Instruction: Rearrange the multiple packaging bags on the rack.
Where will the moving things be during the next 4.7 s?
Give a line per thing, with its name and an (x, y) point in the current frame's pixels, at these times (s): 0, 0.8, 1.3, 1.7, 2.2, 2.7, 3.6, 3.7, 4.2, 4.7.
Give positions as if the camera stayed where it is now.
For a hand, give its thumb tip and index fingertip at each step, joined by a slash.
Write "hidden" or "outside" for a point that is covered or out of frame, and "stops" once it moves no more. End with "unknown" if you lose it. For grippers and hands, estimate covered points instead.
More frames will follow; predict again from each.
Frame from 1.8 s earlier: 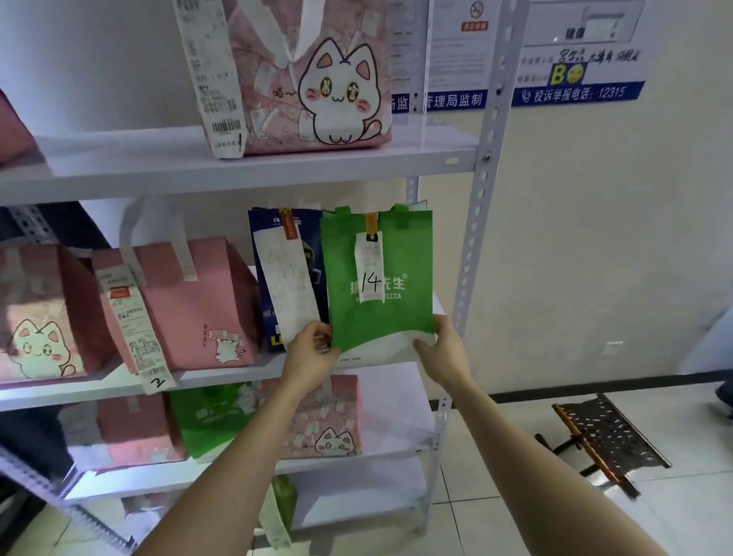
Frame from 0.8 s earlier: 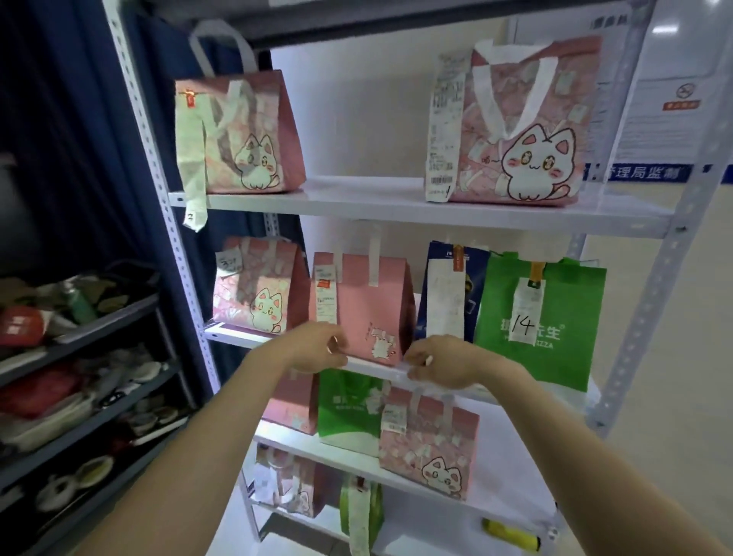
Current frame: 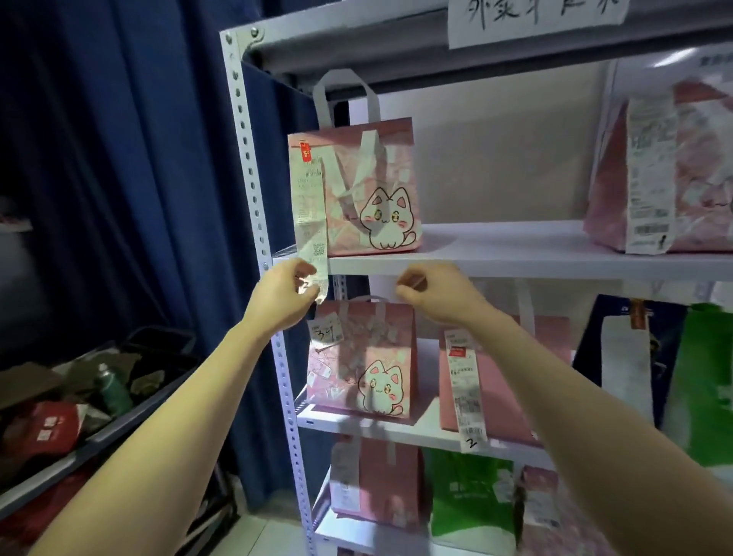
pink cat bag numbered 3: (355, 189) (461, 184) (539, 170) (539, 170) (539, 170) (539, 170) (539, 170) (539, 170) (539, 170) (614, 172)
pink cat bag numbered 1: (670, 170) (670, 170) (670, 170) (705, 171) outside (434, 140) (344, 192) (342, 192) (335, 194) (335, 194)
left hand: (315, 286)/(314, 271) (426, 258)/(414, 212) (562, 217)/(562, 201) (677, 239)/(635, 187) (700, 253)/(701, 187) (374, 270)/(360, 207) (286, 262)/(297, 229) (281, 262)/(290, 232) (430, 249)/(437, 224) (560, 250)/(560, 201)
right hand: (400, 288)/(400, 287) (503, 242)/(528, 218) outside outside outside (478, 219)/(563, 165) (366, 244)/(397, 216) (364, 244)/(401, 213) (507, 220)/(550, 193) (629, 236)/(662, 188)

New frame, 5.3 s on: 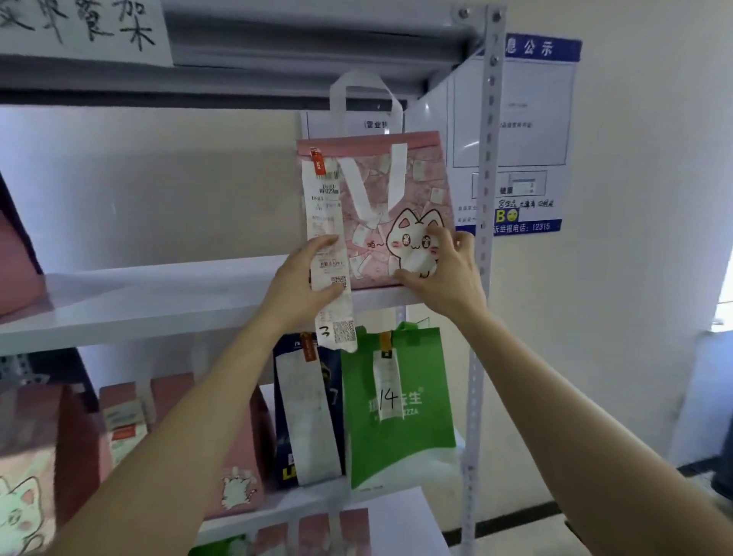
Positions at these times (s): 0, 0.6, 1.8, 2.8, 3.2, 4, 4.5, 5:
plain pink bag numbered 2: (183, 447) (183, 447) (163, 483) (131, 210) (149, 228) (133, 268) stops
pink cat bag numbered 39: (40, 470) (40, 470) (40, 470) (40, 470) (40, 470) (40, 470) (40, 470) outside
left hand: (341, 286)/(336, 235) (135, 397)/(145, 363) (45, 554)/outside (38, 272)/(22, 226) (82, 293)/(57, 251) outside/(65, 544) outside outside
right hand: (397, 272)/(429, 230) (205, 380)/(212, 355) outside/(264, 487) (177, 266)/(228, 244) (190, 288)/(246, 264) outside/(169, 516) outside/(91, 546) (55, 487)/(65, 489)

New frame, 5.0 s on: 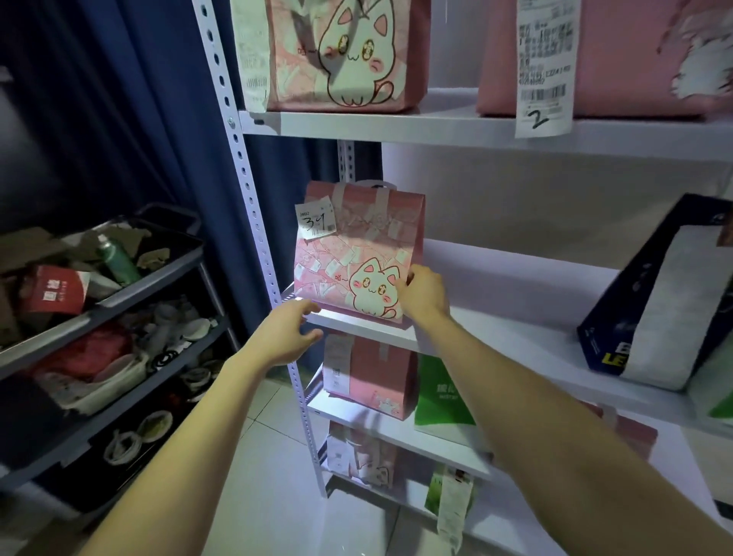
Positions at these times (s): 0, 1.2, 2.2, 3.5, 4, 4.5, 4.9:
pink cat bag numbered 39: (359, 252) (384, 256) (509, 278) stops
blue paper bag with receipt: (664, 296) (664, 296) (664, 296) (626, 356) (418, 316) (332, 236) (337, 242)
left hand: (321, 330)/(320, 307) (341, 307)/(326, 260) (443, 309)/(426, 274) (578, 396)/(572, 392) (379, 342)/(382, 344) (295, 272)/(307, 261) (297, 274)/(301, 264)
right hand: (397, 278)/(401, 282) (419, 304)/(436, 292) (550, 344)/(571, 336) (678, 427)/(675, 428) (456, 343)/(460, 353) (356, 278)/(351, 268) (345, 293)/(353, 278)

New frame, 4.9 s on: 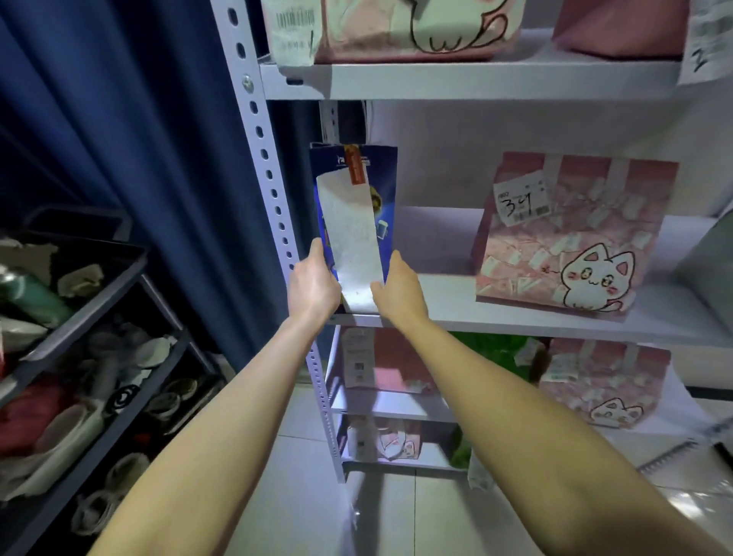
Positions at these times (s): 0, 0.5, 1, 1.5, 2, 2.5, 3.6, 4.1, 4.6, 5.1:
green pizza bag numbered 14: (710, 269) (710, 269) (710, 269) (710, 269) outside outside (460, 234) (521, 233) stops
pink cat bag numbered 39: (575, 234) (575, 234) (567, 234) (663, 238) (681, 237) (681, 237) (681, 237) (681, 237) (662, 237) outside
blue paper bag with receipt: (355, 227) (352, 250) stops
left hand: (324, 274)/(326, 260) (363, 301)/(363, 300) (508, 282)/(486, 247) (585, 294)/(557, 259) outside outside (428, 278)/(432, 277) (482, 270)/(471, 259) (573, 304)/(561, 270) (676, 303)/(634, 262)
right hand: (381, 285)/(385, 266) (412, 298)/(419, 285) (595, 284)/(662, 267) (706, 301)/(723, 285) outside outside (527, 292)/(530, 262) (589, 277)/(592, 275) (692, 275)/outside outside

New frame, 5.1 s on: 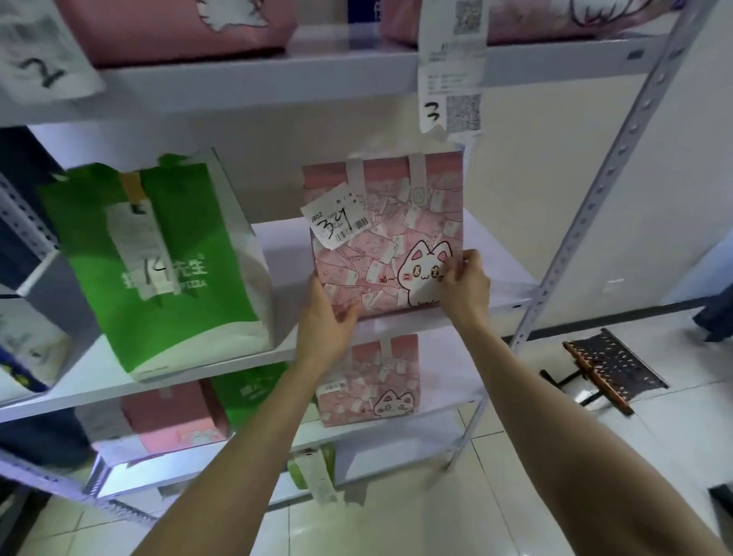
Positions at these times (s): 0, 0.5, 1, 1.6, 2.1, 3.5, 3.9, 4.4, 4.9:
green pizza bag numbered 14: (160, 269) (160, 269) (160, 269) (185, 261) (211, 246) (199, 281) stops
pink cat bag numbered 39: (387, 235) (436, 243) stops
pink cat bag with small label: (370, 381) (370, 381) (370, 381) (370, 381) (370, 381) (368, 376) (381, 373) (392, 414) (409, 493)
left hand: (362, 303)/(325, 268) (403, 313)/(369, 280) (324, 396)/(273, 356) (168, 368)/(132, 334) (169, 371)/(147, 334) (304, 435)/(300, 414) (334, 404)/(321, 388) (370, 455)/(353, 445) (371, 510)/(367, 506)
right hand: (452, 260)/(452, 265) (465, 290)/(492, 274) (434, 344)/(450, 324) (227, 351)/(267, 306) (253, 351)/(280, 315) (362, 425)/(381, 405) (394, 384)/(434, 350) (423, 425)/(437, 408) (449, 496)/(450, 489)

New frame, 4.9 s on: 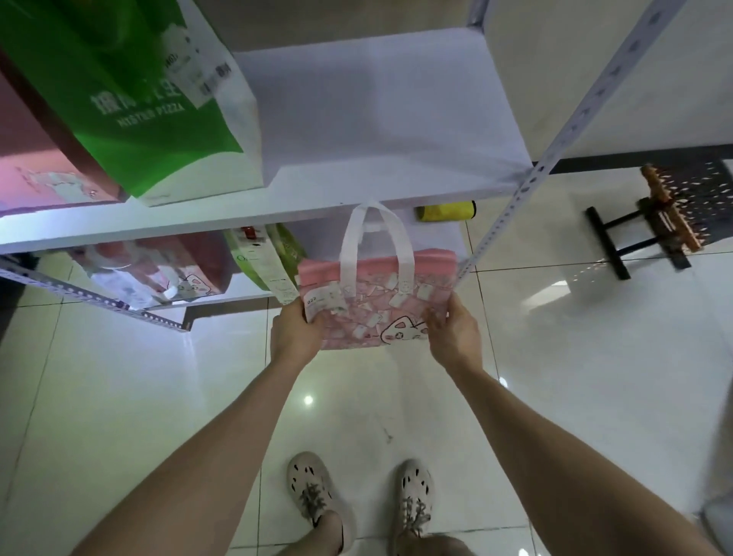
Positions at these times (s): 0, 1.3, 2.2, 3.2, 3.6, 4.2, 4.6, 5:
pink cat bag with small label: (376, 300) (368, 271) stops
narrow light green bag with long receipt: (266, 258) (266, 258) (263, 300) (307, 120) stops
green Mister Pizza bag with small label: (143, 101) (143, 101) (143, 101) (143, 101) (143, 101) (156, 100) (118, 171) (172, 305)
left hand: (324, 313)/(320, 308) (319, 302)/(319, 295) (245, 298)/(241, 293) (297, 179)/(283, 129) (260, 190)/(248, 161) (143, 174)/(105, 146) (103, 230)/(94, 218) (184, 328)/(167, 324)
right hand: (431, 311)/(435, 304) (368, 299)/(366, 297) (285, 286)/(286, 291) (320, 169)/(344, 142) (320, 171)/(370, 135) (216, 156)/(237, 107) (223, 196)/(219, 201) (267, 316)/(248, 306)

